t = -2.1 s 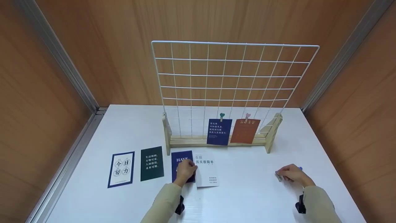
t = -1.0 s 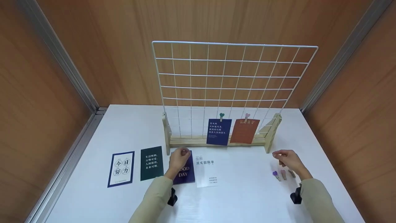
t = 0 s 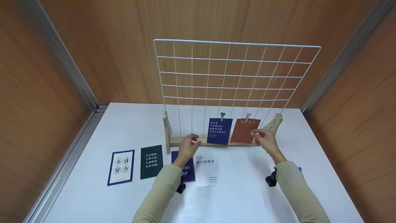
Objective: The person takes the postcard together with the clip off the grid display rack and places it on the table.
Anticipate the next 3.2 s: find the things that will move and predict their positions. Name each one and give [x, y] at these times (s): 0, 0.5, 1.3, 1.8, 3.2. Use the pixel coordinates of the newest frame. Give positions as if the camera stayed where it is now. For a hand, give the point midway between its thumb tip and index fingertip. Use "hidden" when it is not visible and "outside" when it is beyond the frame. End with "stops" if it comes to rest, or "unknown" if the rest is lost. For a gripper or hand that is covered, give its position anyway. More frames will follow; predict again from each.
left hand: [197, 140] [200, 137] [203, 134] [204, 131] [207, 126]
right hand: [249, 132] [242, 129] [229, 125] [223, 121] [219, 113]

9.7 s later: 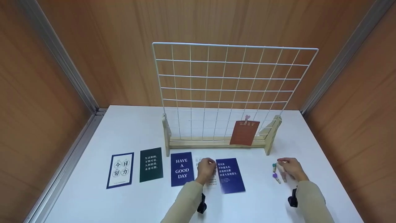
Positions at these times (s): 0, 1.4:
left hand: [213, 164] [216, 143]
right hand: [276, 162] [262, 130]

